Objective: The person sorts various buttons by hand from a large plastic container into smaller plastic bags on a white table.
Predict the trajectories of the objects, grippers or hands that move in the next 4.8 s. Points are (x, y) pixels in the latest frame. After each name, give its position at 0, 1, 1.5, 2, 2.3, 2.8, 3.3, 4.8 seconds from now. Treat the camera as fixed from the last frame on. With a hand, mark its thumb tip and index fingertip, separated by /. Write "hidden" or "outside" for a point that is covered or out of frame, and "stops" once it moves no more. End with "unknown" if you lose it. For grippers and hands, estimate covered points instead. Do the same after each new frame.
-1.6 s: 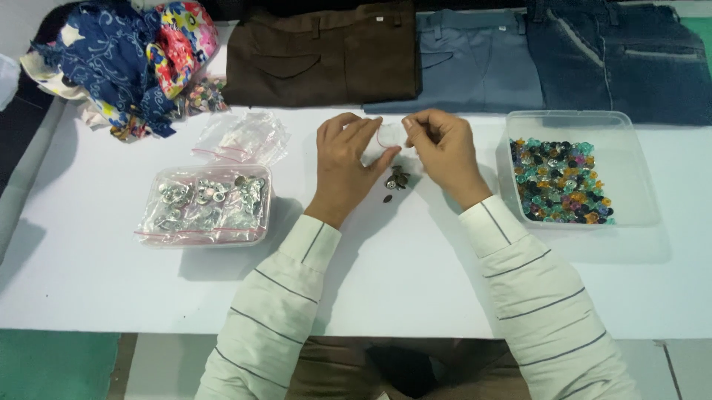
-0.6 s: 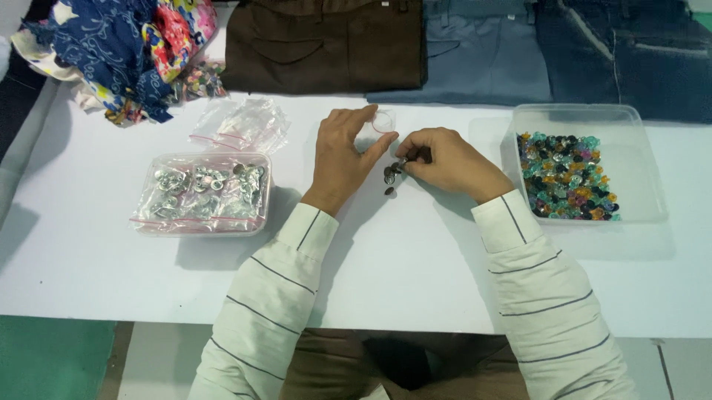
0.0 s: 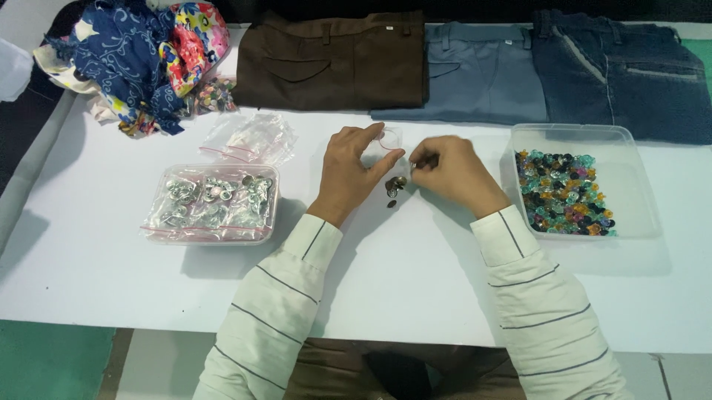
small clear zip bag with red seal: (385, 142) (381, 138) (381, 138) (381, 138) (382, 139) (388, 144) (361, 127) (386, 140)
bronze metal button: (414, 167) (379, 130) (379, 131) (378, 131) (379, 132) hidden hidden hidden
pinch of bronze metal buttons: (399, 182) (399, 182) (410, 175) (408, 177) (407, 174) (399, 143) hidden hidden
bronze metal button: (392, 203) (392, 203) (392, 203) (392, 203) (392, 203) (392, 203) (392, 193) (414, 146)
left hand: (400, 152)/(382, 126) (401, 149)/(381, 120) (397, 147)/(379, 123) (397, 148)/(379, 123) (398, 148)/(381, 124) (410, 157)/(393, 128) (381, 128)/(360, 110) (401, 151)/(386, 122)
right hand: (412, 173)/(413, 164) (411, 171)/(399, 151) (403, 181)/(398, 175) (398, 186)/(395, 179) (403, 181)/(400, 176) (403, 140)/(395, 123) (378, 205)/(399, 186) (417, 152)/(415, 140)

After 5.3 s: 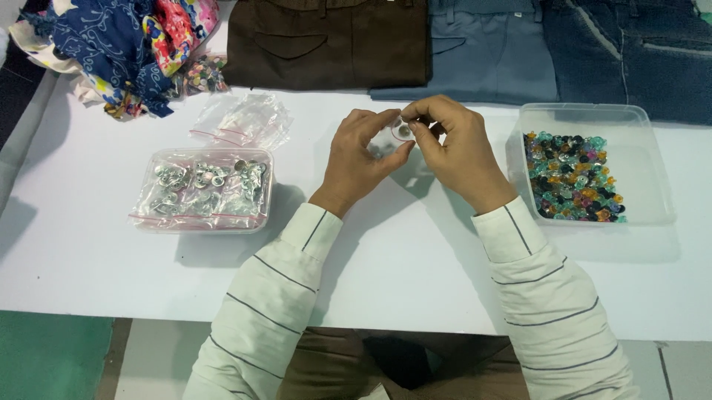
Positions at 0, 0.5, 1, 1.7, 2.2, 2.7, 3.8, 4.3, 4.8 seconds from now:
small clear zip bag with red seal: (393, 133) (367, 112) (372, 120) (392, 133) (391, 135) (389, 139) (397, 148) (389, 182) (356, 246)
bronze metal button: (385, 173) (385, 173) (398, 154) (400, 117) hidden hidden hidden hidden hidden
left hand: (414, 144)/(400, 113) (385, 120)/(367, 93) (390, 126)/(370, 99) (410, 142)/(396, 113) (408, 142)/(392, 113) (387, 134)/(389, 125) (375, 144)/(371, 153) (371, 176)/(368, 180) (341, 236)/(343, 229)
right hand: (413, 123)/(403, 118) (389, 166)/(386, 146) (403, 154)/(394, 153) (420, 122)/(401, 118) (413, 135)/(401, 129) (399, 127)/(399, 122) (411, 154)/(416, 139) (403, 186)/(406, 173) (359, 269)/(359, 248)

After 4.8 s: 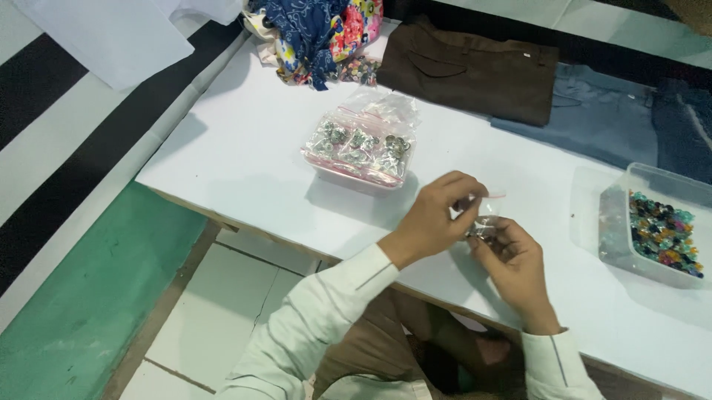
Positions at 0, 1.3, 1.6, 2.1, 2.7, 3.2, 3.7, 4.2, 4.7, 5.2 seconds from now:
small clear zip bag with red seal: (482, 217) (305, 133) (305, 133) (313, 128) (357, 150) stops
left hand: (479, 202)/(485, 196) (290, 121)/(297, 114) (289, 121)/(295, 115) (300, 111)/(305, 104) (359, 131)/(372, 111) (371, 146)/(367, 123) (386, 145)/(382, 114) (496, 194)/(496, 166) (528, 168)/(542, 146) (674, 194)/(710, 170)
right hand: (471, 239)/(476, 223) (351, 183)/(361, 162) (345, 174)/(353, 164) (361, 150)/(361, 144) (343, 185)/(358, 162) (379, 185)/(392, 154) (427, 185)/(440, 155) (507, 182)/(533, 160) (529, 184)/(525, 169) (659, 223)/(666, 206)

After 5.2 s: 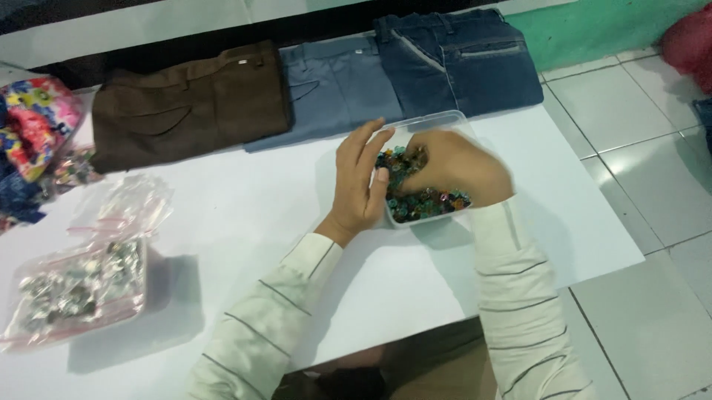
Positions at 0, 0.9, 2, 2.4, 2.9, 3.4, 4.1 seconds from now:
left hand: (381, 169)/(394, 130) (375, 166)/(389, 146) (379, 161)/(389, 146) (387, 158)/(394, 147) stops
right hand: (401, 187)/(409, 160) (420, 189)/(431, 172) (423, 153)/(418, 157) (401, 155)/(400, 159) (413, 161)/(409, 161) (412, 150)/(411, 149) (413, 161)/(405, 162)

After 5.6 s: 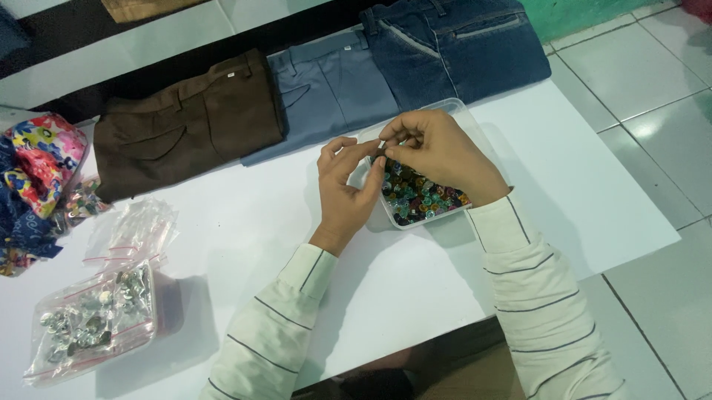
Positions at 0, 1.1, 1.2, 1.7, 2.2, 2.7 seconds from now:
right hand: (390, 151)/(380, 141) (402, 169)/(387, 161) (407, 165)/(394, 158) (405, 140)/(393, 137) (418, 149)/(415, 149) (413, 177)/(411, 173)

